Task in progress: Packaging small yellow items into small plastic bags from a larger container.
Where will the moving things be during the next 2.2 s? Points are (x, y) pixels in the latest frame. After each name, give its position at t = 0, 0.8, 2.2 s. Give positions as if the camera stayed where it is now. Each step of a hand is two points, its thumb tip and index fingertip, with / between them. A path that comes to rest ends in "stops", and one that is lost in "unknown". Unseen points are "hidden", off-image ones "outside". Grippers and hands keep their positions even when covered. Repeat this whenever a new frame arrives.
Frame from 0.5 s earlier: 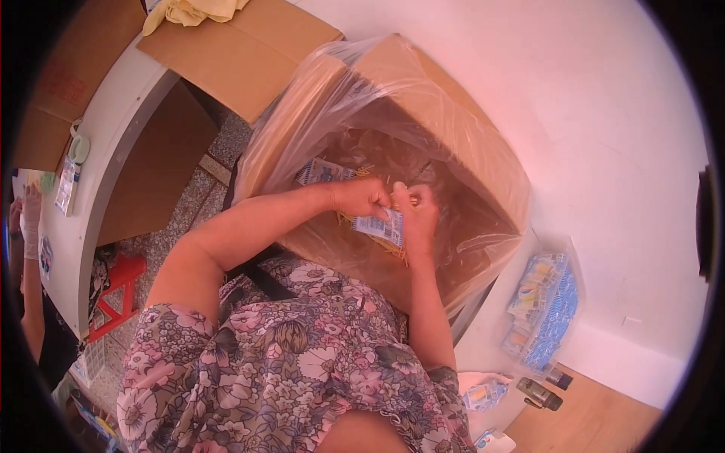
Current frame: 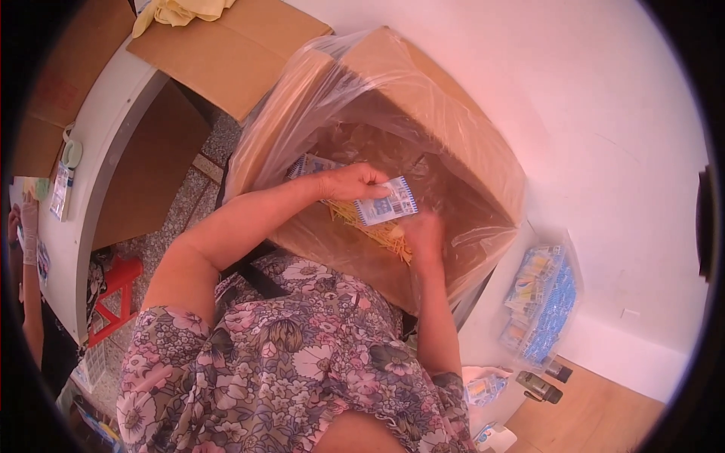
bunch of small yellow sticks: (408, 213) (412, 245) hidden
left hand: (386, 197)/(387, 200) (385, 194)/(383, 197) (377, 192)/(375, 190)
right hand: (411, 213)/(414, 216) (407, 228)/(412, 240) (391, 209)/(400, 199)

